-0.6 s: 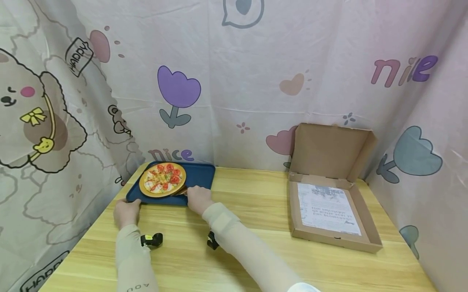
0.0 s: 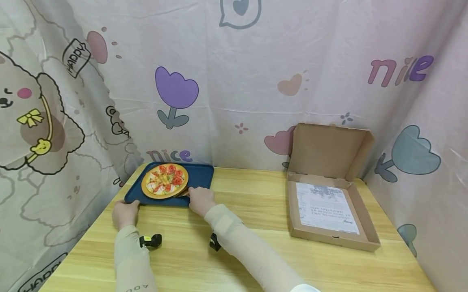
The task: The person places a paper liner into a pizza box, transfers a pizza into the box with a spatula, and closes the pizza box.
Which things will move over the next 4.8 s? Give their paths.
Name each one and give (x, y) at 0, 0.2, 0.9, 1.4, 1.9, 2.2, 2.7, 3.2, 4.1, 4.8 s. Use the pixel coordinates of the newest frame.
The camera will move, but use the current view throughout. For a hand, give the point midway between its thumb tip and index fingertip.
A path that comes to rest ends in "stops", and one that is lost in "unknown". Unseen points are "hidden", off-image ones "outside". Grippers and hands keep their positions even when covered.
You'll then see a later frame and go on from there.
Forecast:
round pizza with tomato topping: (165, 180) (166, 181) (170, 182) (172, 183) (173, 183) (175, 183) (175, 180) (182, 181) (202, 183) (229, 183)
metal spatula with wooden handle: (183, 194) (184, 194) (189, 195) (193, 195) (194, 195) (196, 195) (199, 192) (207, 191) (230, 193) (256, 194)
right hand: (186, 200) (188, 201) (194, 201) (198, 201) (202, 204) (203, 204) (207, 202) (217, 202) (242, 204) (268, 205)

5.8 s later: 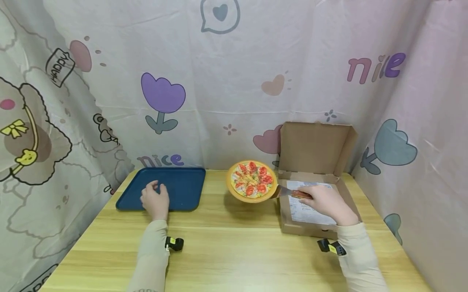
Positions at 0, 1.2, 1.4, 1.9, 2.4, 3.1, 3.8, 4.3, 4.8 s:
round pizza with tomato topping: (252, 181) (291, 179) (297, 179) (303, 179) (306, 182) (315, 188) (317, 196) stops
metal spatula with wooden handle: (280, 191) (321, 192) (327, 193) (333, 193) (337, 194) (346, 198) (347, 206) (346, 209) (343, 206)
left hand: (152, 184) (228, 181) (240, 182) (265, 193) (278, 206) stops
right hand: (295, 199) (341, 203) (348, 204) (354, 204) (359, 203) (368, 208) (369, 214) (367, 217) (365, 214)

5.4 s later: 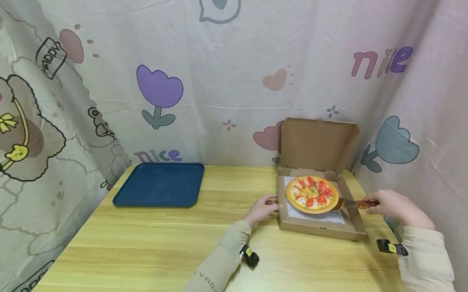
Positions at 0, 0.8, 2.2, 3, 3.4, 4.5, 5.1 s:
metal spatula with wooden handle: (341, 203) (342, 200) (343, 200) (351, 201) (354, 200) (363, 199) (367, 198)
right hand: (363, 211) (365, 207) (369, 203) (380, 204) (386, 202) (397, 205) (405, 203)

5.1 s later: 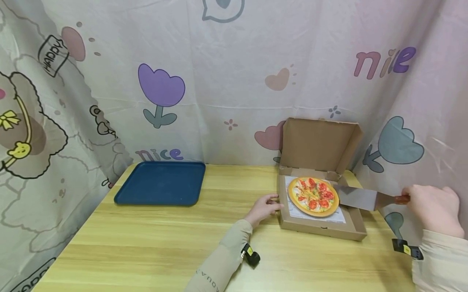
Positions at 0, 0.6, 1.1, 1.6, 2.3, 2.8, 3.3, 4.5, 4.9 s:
metal spatula with wooden handle: (369, 199) (374, 197) (375, 196) (368, 192) (349, 192) (336, 189) (325, 185) (313, 183) (309, 182)
left hand: (278, 202) (278, 202) (278, 203) (278, 202) (278, 202) (278, 203) (273, 201) (211, 169) (185, 168)
right hand: (407, 204) (415, 202) (420, 204) (409, 199) (385, 202) (370, 200) (359, 195) (345, 193) (339, 192)

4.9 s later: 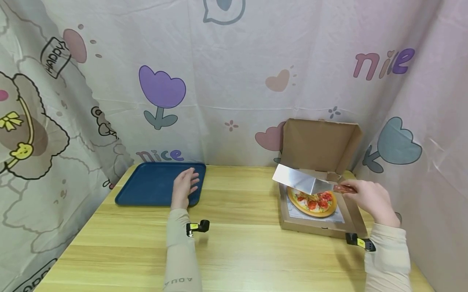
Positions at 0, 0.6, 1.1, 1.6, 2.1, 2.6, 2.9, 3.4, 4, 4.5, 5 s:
metal spatula with wooden handle: (309, 183) (303, 181) (297, 180) (287, 179) (279, 180) (274, 181) (273, 181) (268, 181) (256, 179) (244, 179) (233, 179)
left hand: (186, 169) (149, 179) (135, 187) (128, 193) (126, 199) (124, 202) (124, 204) (125, 207) stops
right hand: (340, 193) (333, 191) (325, 188) (315, 185) (305, 184) (300, 185) (300, 185) (294, 184) (281, 182) (269, 181) (256, 181)

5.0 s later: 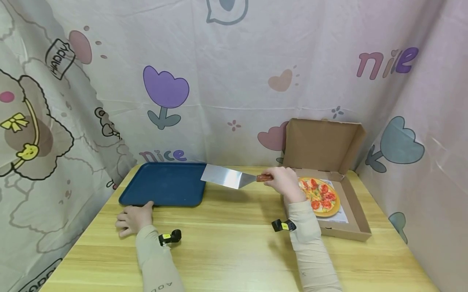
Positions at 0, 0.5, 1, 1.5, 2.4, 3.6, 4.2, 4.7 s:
metal spatula with wooden handle: (236, 178) (227, 181) (220, 181) (213, 184) (203, 187) (193, 190) stops
right hand: (259, 181) (248, 183) (239, 184) (231, 188) (220, 191) (211, 195) (211, 194) (214, 191)

